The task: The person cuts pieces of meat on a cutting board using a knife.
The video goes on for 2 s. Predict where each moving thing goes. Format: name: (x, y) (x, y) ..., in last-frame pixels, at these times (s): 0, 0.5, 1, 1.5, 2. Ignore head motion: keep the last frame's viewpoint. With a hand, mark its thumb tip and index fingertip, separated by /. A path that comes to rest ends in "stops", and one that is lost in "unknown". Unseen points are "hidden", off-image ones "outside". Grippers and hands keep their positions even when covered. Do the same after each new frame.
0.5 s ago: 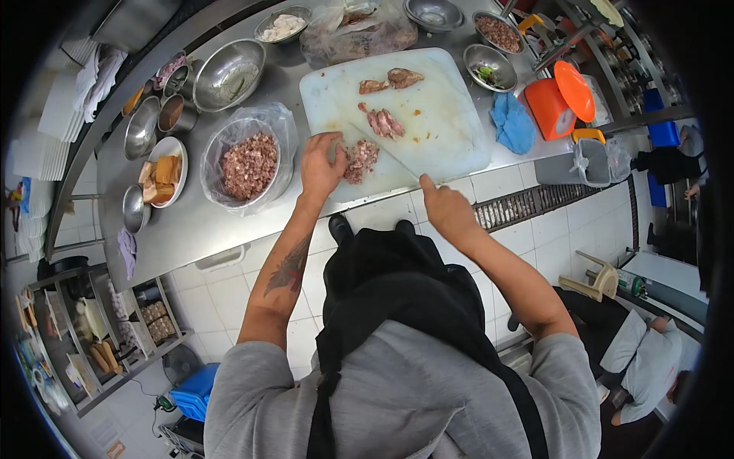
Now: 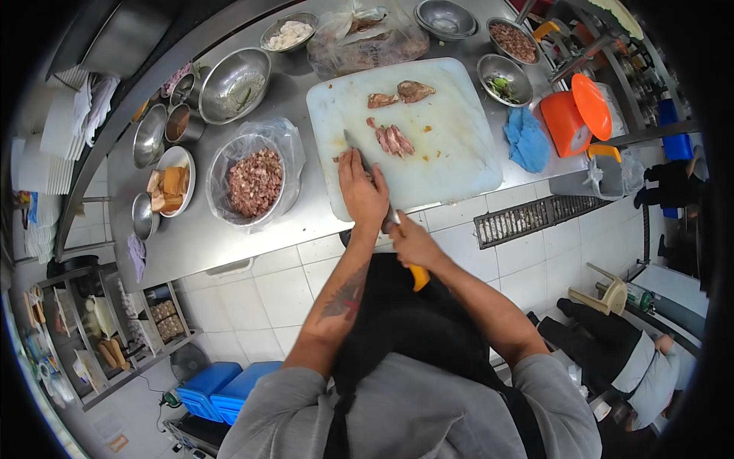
large knife with yellow handle: (387, 213) (329, 219) (479, 144) (465, 125) hidden
small pile of chopped meat: (357, 174) (248, 188) hidden hidden hidden
left hand: (378, 166)/(356, 150) (258, 153)/(245, 141) (206, 170)/(223, 181) (323, 127)/(323, 122) (602, 147)/(603, 136)
right hand: (390, 225)/(393, 220) (352, 233)/(356, 224) (491, 187)/(501, 178) (479, 178)/(489, 163) (688, 314)/(698, 281)

